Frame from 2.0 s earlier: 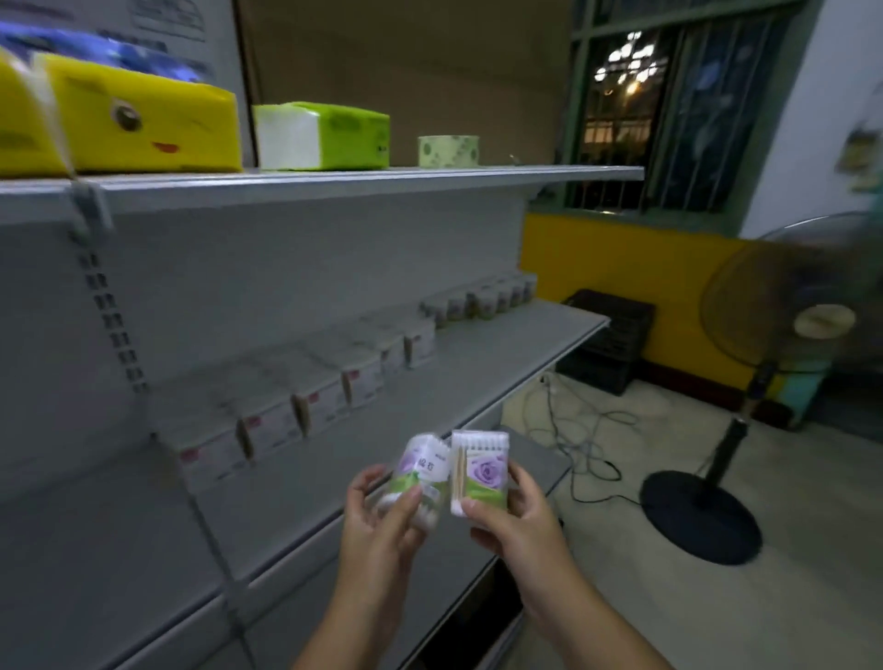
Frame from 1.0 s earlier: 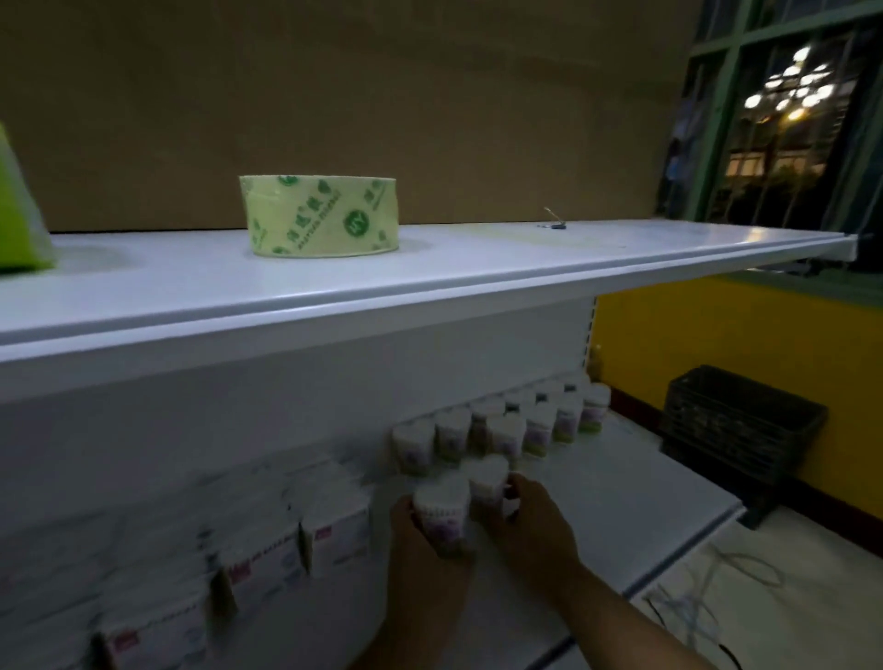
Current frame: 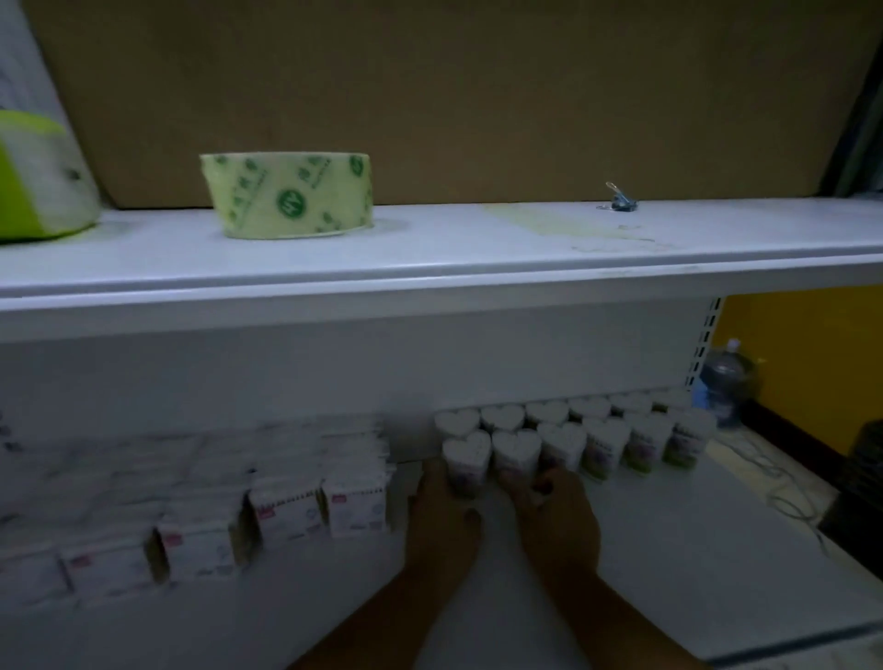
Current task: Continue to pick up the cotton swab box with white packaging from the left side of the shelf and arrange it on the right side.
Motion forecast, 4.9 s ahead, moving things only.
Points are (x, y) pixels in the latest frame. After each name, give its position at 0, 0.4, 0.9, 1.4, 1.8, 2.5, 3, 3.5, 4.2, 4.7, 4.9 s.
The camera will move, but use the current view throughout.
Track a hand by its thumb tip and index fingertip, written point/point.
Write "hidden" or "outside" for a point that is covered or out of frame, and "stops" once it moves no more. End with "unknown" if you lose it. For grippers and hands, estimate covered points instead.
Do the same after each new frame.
left hand: (468, 508)/(435, 461) (293, 647)/(317, 530) outside outside outside outside outside outside outside outside/(30, 647) (134, 649)/(158, 597)
right hand: (509, 470)/(536, 489) (342, 619)/(388, 604) outside outside outside outside outside outside outside outside outside

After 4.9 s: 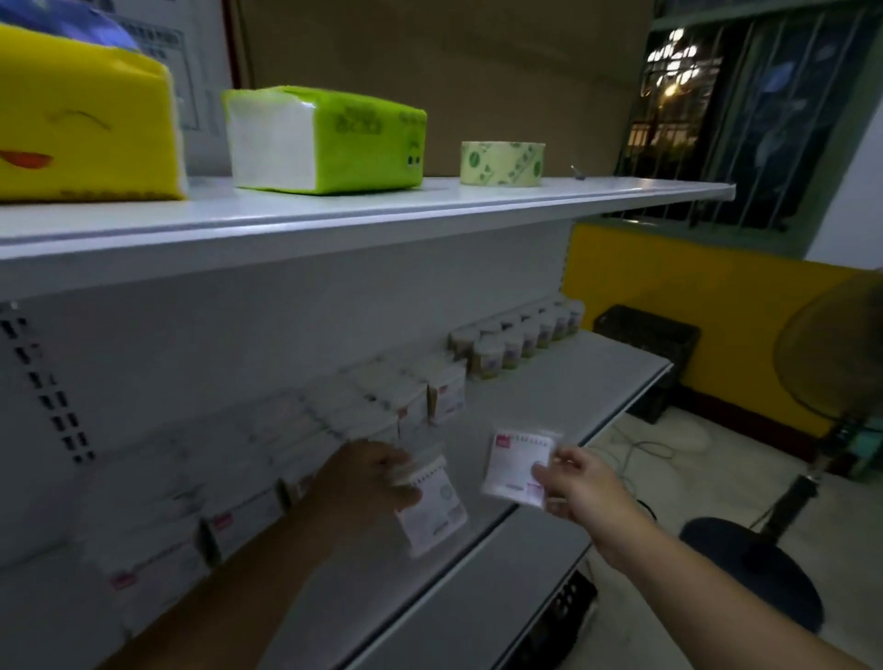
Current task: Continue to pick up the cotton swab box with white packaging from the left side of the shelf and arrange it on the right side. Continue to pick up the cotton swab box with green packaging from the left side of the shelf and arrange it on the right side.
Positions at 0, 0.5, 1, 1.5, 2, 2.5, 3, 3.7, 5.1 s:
white cotton swab pack: (520, 467) (475, 396) (449, 406) stops
white cotton swab pack: (430, 506) (424, 414) (418, 422) (405, 430) stops
left hand: (417, 490)/(408, 460) (420, 406)/(409, 389) (404, 421)/(394, 369) (336, 439)/(293, 377) unknown
right hand: (530, 465)/(530, 456) (482, 398)/(481, 362) (458, 414)/(437, 377) (440, 397)/(414, 369) outside unknown

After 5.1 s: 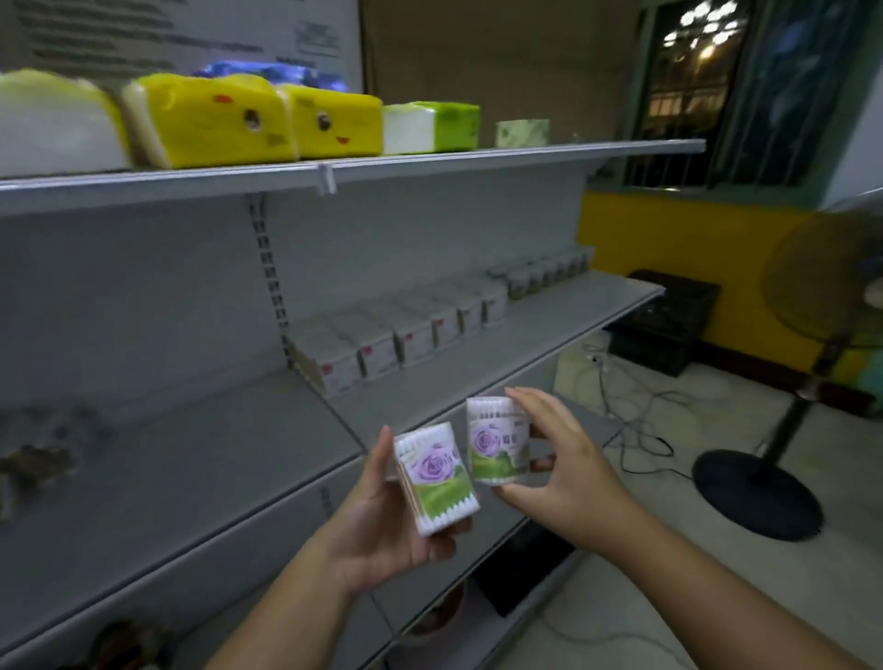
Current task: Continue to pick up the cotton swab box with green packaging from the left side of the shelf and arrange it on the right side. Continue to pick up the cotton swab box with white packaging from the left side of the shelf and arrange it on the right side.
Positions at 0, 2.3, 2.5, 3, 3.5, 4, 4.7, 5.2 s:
green-label cotton swab box: (435, 478) (531, 287) stops
green-label cotton swab box: (497, 439) (549, 279) stops
left hand: (402, 433)/(469, 474) (544, 294)/(512, 281) (550, 302)/(517, 290) (390, 438)/(328, 406) outside outside outside outside
right hand: (491, 480)/(499, 386) (550, 285)/(549, 267) (565, 291)/(565, 280) (507, 442)/(463, 414) (182, 579)/(105, 575) outside outside outside

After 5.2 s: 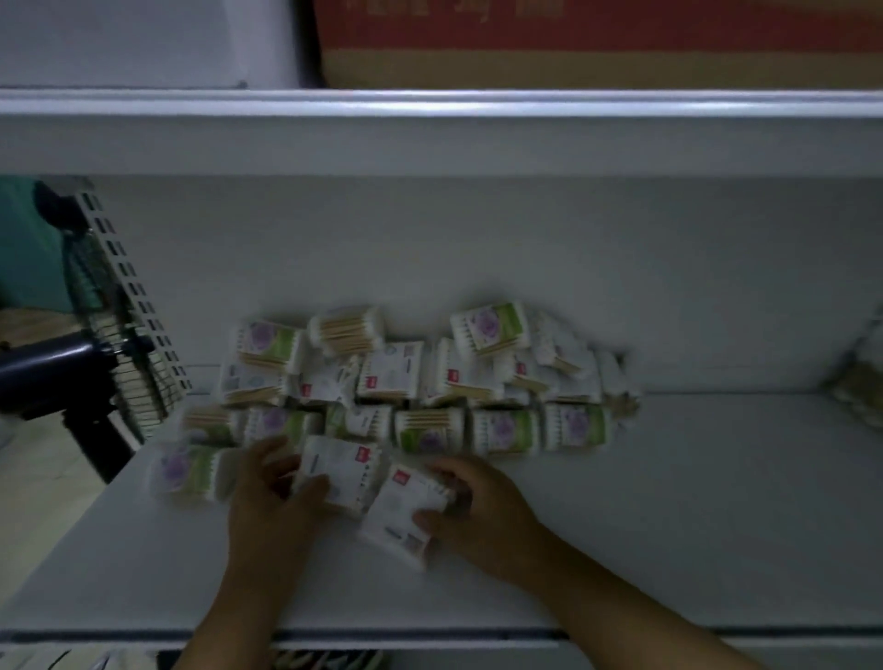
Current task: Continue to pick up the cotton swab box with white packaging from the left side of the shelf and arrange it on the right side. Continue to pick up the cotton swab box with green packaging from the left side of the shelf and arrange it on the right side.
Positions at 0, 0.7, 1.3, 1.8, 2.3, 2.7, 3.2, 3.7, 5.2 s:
white cotton swab pack: (341, 474) outside outside outside outside outside hidden hidden hidden
white cotton swab pack: (407, 512) outside outside outside outside outside hidden hidden hidden
green-label cotton swab box: (269, 344) (269, 344) (269, 344) (269, 344) (269, 344) (269, 344) (269, 344) (269, 344) (247, 332)
left hand: (322, 479)/(298, 447) outside outside outside outside outside outside/(859, 426) (562, 633)/(493, 583) (228, 475)/(157, 442)
right hand: (410, 515)/(418, 466) outside outside outside outside outside outside (665, 604)/(603, 544) (237, 368)/(263, 314)

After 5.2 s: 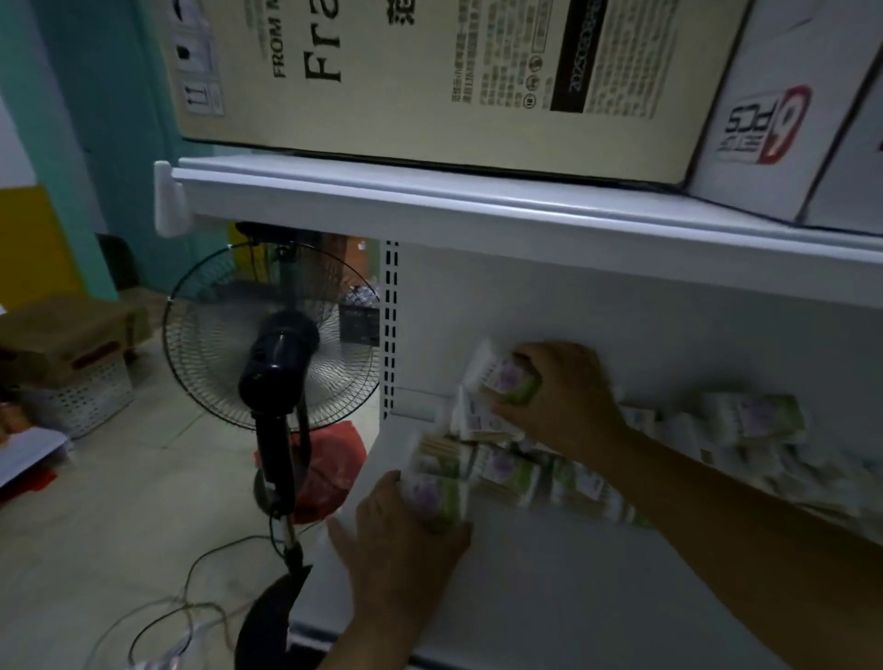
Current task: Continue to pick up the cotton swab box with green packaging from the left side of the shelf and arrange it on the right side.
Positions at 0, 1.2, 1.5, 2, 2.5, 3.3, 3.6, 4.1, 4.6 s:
green-label cotton swab box: (433, 497) outside outside outside outside outside outside outside outside
green-label cotton swab box: (501, 376) hidden outside outside hidden outside outside outside outside
left hand: (466, 512)/(392, 462) outside outside outside outside outside outside outside outside
right hand: (490, 409)/(517, 361) outside outside outside outside outside outside outside outside

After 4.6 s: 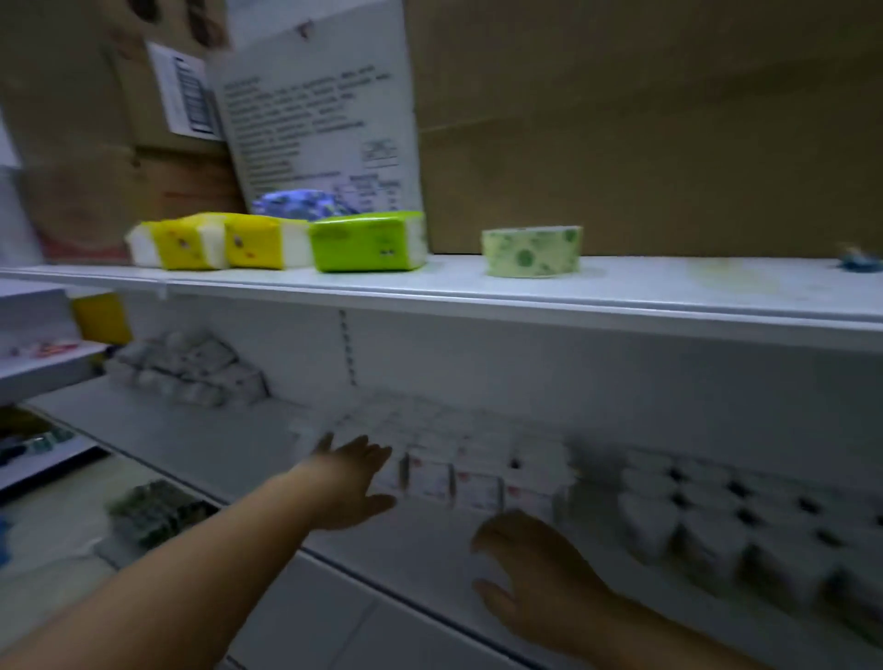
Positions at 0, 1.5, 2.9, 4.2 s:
green-label cotton swab box: hidden (51, 352) (98, 361) (51, 379)
green-label cotton swab box: hidden (70, 361) (78, 358) (26, 379)
left hand: (397, 484)/(389, 430) (61, 421)/(69, 403) (109, 370)/(123, 357) (88, 368)/(93, 377)
right hand: (466, 567)/(462, 532) (138, 423)/(150, 410) (108, 389)/(126, 372) (94, 392)/(91, 386)

